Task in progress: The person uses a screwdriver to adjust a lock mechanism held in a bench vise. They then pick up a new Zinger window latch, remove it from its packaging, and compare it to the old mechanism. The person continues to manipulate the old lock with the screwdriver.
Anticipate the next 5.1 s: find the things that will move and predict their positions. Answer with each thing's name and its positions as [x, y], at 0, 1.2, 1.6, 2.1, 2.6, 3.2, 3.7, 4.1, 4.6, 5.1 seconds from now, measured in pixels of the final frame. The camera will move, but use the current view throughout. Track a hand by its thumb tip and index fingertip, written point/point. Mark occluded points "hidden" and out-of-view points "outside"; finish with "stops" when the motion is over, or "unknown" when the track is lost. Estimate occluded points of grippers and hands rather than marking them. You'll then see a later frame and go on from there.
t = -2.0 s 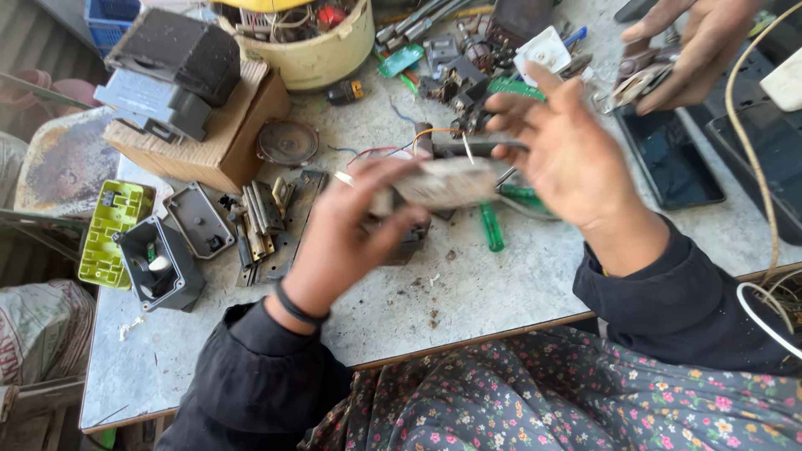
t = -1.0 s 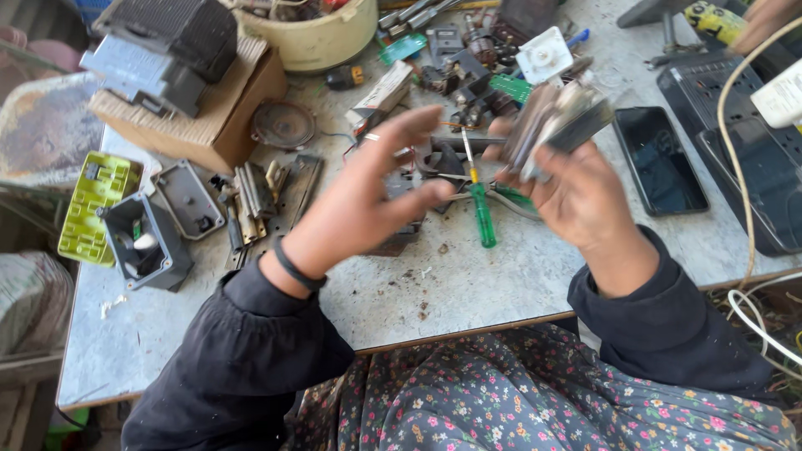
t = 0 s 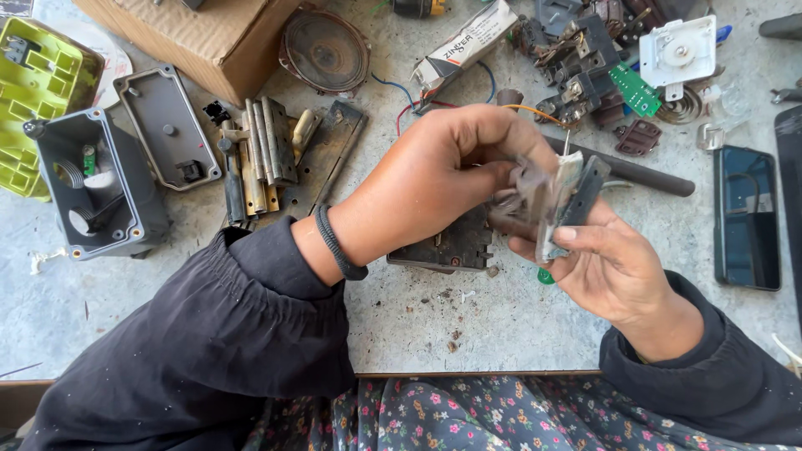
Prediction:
grey electrical contactor block: [441, 243] [469, 224] [463, 221] [474, 125] [446, 124] [415, 123] stops
brown sliding bolt latch: [524, 204] [582, 141] [582, 142] [587, 141] [581, 161] [557, 221] [553, 211] [531, 211] [528, 215] [535, 220]
dark grey metal hinge: [579, 203] [677, 174] [685, 176] [693, 177] [676, 179] [652, 191] [627, 204] [611, 208] stops
white printed paper sleeve: [560, 200] [661, 150] [666, 151] [674, 153] [656, 156] [632, 171] [611, 175] [591, 187] [589, 180] [599, 178]
left hand: [514, 176]/[545, 163] [474, 281]/[504, 192] [452, 281]/[516, 166] [466, 196]/[512, 63] [499, 174]/[515, 84] [521, 215]/[540, 201] [488, 236]/[521, 209] [472, 234]/[501, 212] [461, 223]/[487, 189] [474, 225]/[478, 182]
right hand: [567, 235]/[541, 176] [627, 167]/[646, 139] [629, 170]/[652, 144] [633, 171]/[655, 142] [630, 177]/[648, 144] [612, 208]/[606, 189] [600, 202]/[587, 191] [574, 213]/[575, 193] [572, 204]/[574, 187] [580, 203]/[585, 190]

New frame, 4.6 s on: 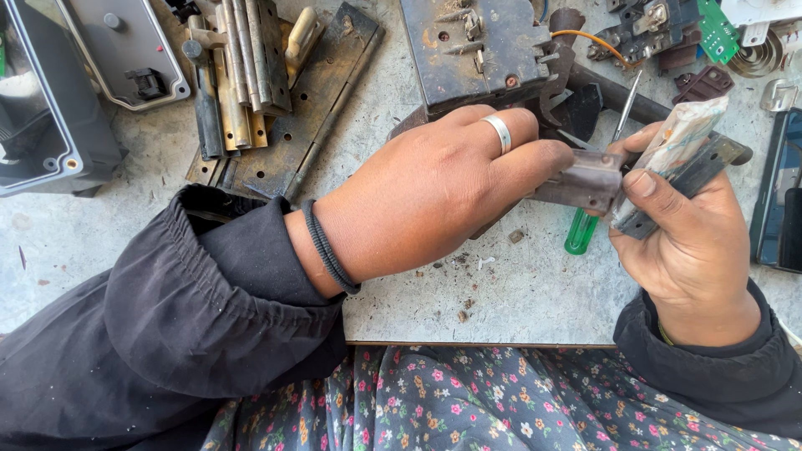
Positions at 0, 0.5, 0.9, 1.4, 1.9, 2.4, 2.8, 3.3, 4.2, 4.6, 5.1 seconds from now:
brown sliding bolt latch: [574, 180] [583, 189] [557, 170] [531, 155] [507, 142] stops
dark grey metal hinge: [683, 185] [696, 188] [695, 182] [662, 216] [631, 241] [550, 262] [571, 284] [616, 333] [600, 294] [582, 241] [592, 236]
white printed paper sleeve: [670, 150] [690, 151] [683, 146] [631, 180] [590, 228] [511, 258] [546, 238] [601, 206] [702, 192] [647, 211] [637, 188]
left hand: [513, 190]/[564, 152] [531, 196]/[559, 143] [531, 190]/[539, 158] [548, 227]/[576, 132] [537, 177]/[557, 119] [525, 202]/[564, 165] [548, 327]/[614, 285] [533, 314]/[587, 310] [576, 308]/[604, 283] [563, 236]/[566, 210] [572, 293]/[563, 228]
right hand: [641, 179]/[644, 155] [657, 180]/[663, 163] [668, 159]/[664, 139] [625, 220]/[603, 154] [598, 255]/[562, 227] [528, 282]/[516, 250] [536, 334]/[511, 243] [586, 255]/[572, 167] [667, 226]/[662, 198] [598, 273]/[607, 213] [598, 260]/[602, 200]

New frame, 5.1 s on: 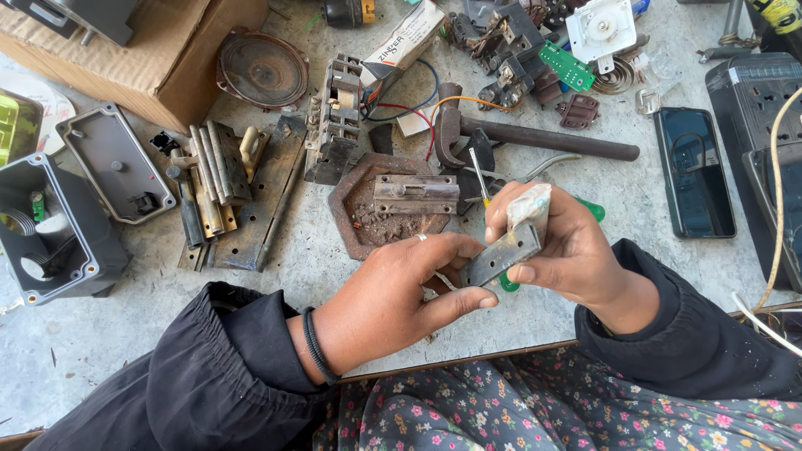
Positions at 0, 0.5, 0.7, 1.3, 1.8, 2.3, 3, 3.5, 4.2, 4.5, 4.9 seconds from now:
dark grey metal hinge: [501, 256] [499, 254] [499, 249] [491, 253] [490, 249] [491, 248] [490, 265] [487, 265] [495, 251] [500, 239] [499, 233]
white printed paper sleeve: [528, 208] [528, 205] [523, 197] [522, 209] [524, 203] [529, 192] [526, 228] [524, 224] [539, 193] [554, 179] [554, 174]
left hand: [491, 309]/[478, 255] [489, 307]/[469, 266] [488, 303]/[478, 276] [492, 297]/[477, 259] [491, 291]/[474, 265] [493, 309]/[479, 242] [495, 303]/[474, 280] [490, 295]/[474, 279] [495, 311]/[486, 250] [488, 291]/[493, 235] [477, 265]/[495, 227]
right hand: [513, 275]/[505, 223] [512, 270]/[505, 212] [519, 257]/[501, 199] [504, 264]/[498, 206] [511, 259]/[498, 206] [518, 246]/[503, 198] [508, 276]/[501, 231] [507, 270]/[498, 228] [530, 237]/[515, 206] [545, 221]/[533, 199] [553, 196]/[532, 177]

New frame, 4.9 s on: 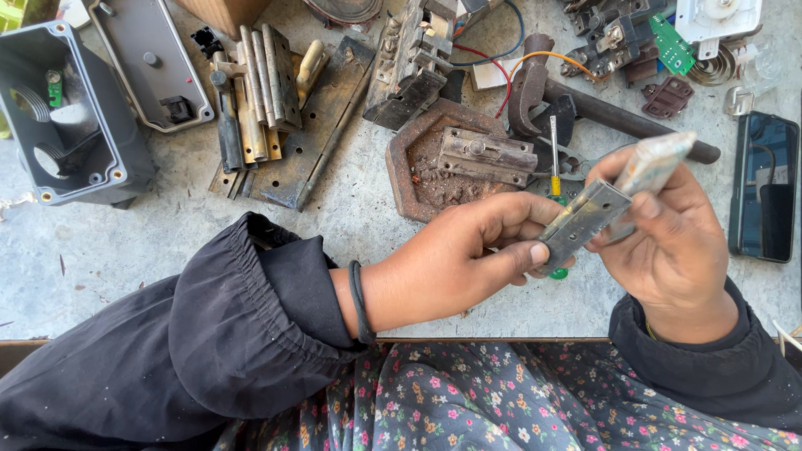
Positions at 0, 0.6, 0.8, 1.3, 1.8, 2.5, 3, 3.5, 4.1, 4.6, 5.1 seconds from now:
dark grey metal hinge: [580, 227] [387, 68] [332, 60] [232, 46] [224, 67] stops
white printed paper sleeve: [649, 175] [588, 191] [568, 180] [519, 221] [520, 245] [484, 176] [490, 230] [487, 204] [493, 173] [511, 217] [494, 233]
brass hinge: hidden hidden hidden hidden hidden [528, 225] [549, 216] [581, 183] [605, 203] [547, 267] [522, 272]
left hand: [545, 256]/[570, 219] [405, 112]/[397, 47] [275, 50]/outside [263, 58]/[218, 22] [496, 261]/[520, 224] [456, 140]/[445, 132] [481, 257]/[500, 204] [479, 225]/[491, 193] [450, 218]/[507, 140] [472, 208]/[529, 182] [488, 204]/[527, 191]
right hand: [641, 199]/[620, 173] [613, 169]/[558, 143] [611, 189]/[567, 138] [520, 243]/[540, 201] [544, 247]/[511, 219] [546, 233]/[491, 202] [586, 223]/[572, 207] [652, 179]/[626, 183] [646, 149]/[593, 176] [561, 223]/[481, 212] [498, 275]/[459, 232]

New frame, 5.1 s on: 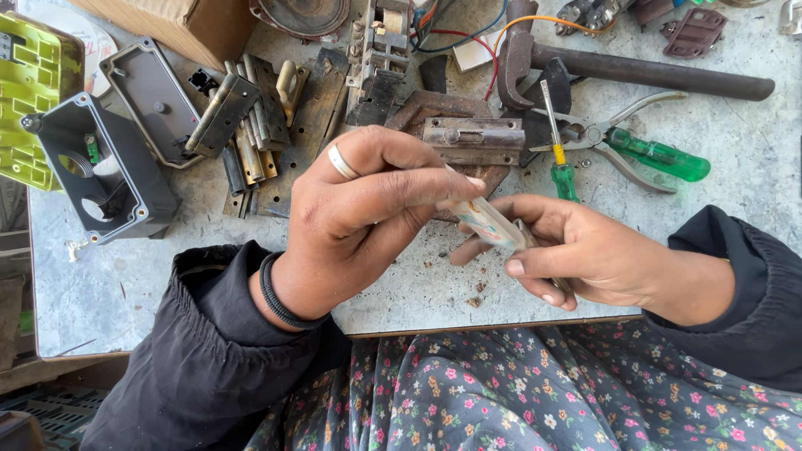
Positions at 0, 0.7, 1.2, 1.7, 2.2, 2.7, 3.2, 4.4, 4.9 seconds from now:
white printed paper sleeve: [484, 220] [474, 180] [468, 167] [478, 179] [459, 180] [487, 204] [482, 201] [495, 212] [482, 231]
brass hinge: [541, 254] [557, 217] [561, 213] [571, 203] [603, 182] [584, 197] [608, 159] [606, 177] [578, 179]
brass hinge: hidden hidden hidden hidden [543, 168] [525, 168] [527, 165] [535, 170] [529, 175]
left hand: [447, 196]/[474, 179] [421, 162]/[426, 130] [417, 167]/[424, 126] [430, 185]/[442, 121] [445, 205]/[453, 149] [479, 227]/[494, 194] [473, 225]/[498, 183] [491, 248]/[506, 184] [498, 276]/[507, 205]
right hand: [511, 262]/[471, 220] [540, 206]/[517, 174] [542, 199]/[519, 164] [552, 188]/[542, 172] [584, 168]/[578, 151] [610, 178]/[558, 134] [631, 159]/[625, 115] [615, 190]/[646, 162] [609, 167]/[620, 144]

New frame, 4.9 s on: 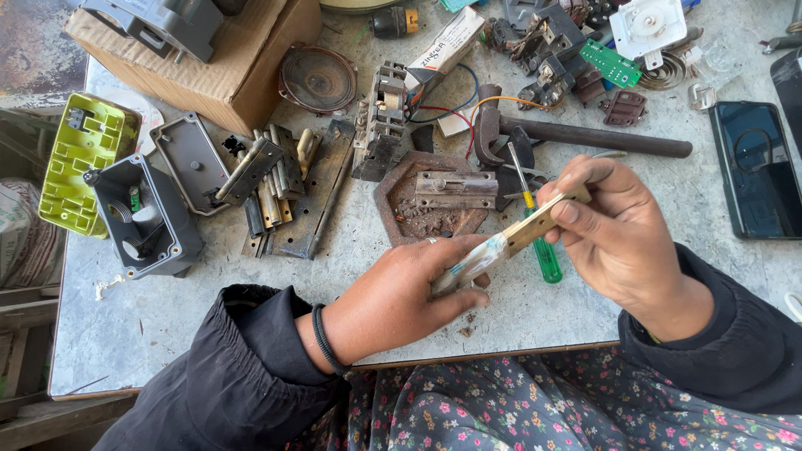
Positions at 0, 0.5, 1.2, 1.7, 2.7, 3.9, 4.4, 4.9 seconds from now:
white printed paper sleeve: [470, 264] [468, 249] [467, 243] [473, 245] [437, 234] [449, 242] [465, 254] [457, 273]
brass hinge: [544, 220] [542, 217] [539, 215] [547, 223] [552, 209] [531, 235] [537, 229] [483, 265]
brass hinge: [505, 218] [501, 223] [495, 216] [503, 225] [468, 220] [508, 220] [525, 222] [477, 261]
left hand: [485, 302]/[489, 243] [473, 271]/[486, 246] [469, 254]/[488, 239] [473, 266]/[484, 249] [465, 251]/[481, 216] [472, 255]/[492, 223] [483, 265]/[505, 250] [496, 284]/[517, 265]
right hand: [567, 211]/[572, 193] [560, 215]/[572, 199] [561, 209]/[576, 200] [568, 224]/[588, 203] [562, 206]/[565, 182] [547, 223]/[548, 206] [543, 221]/[555, 198] [496, 261]/[498, 239]

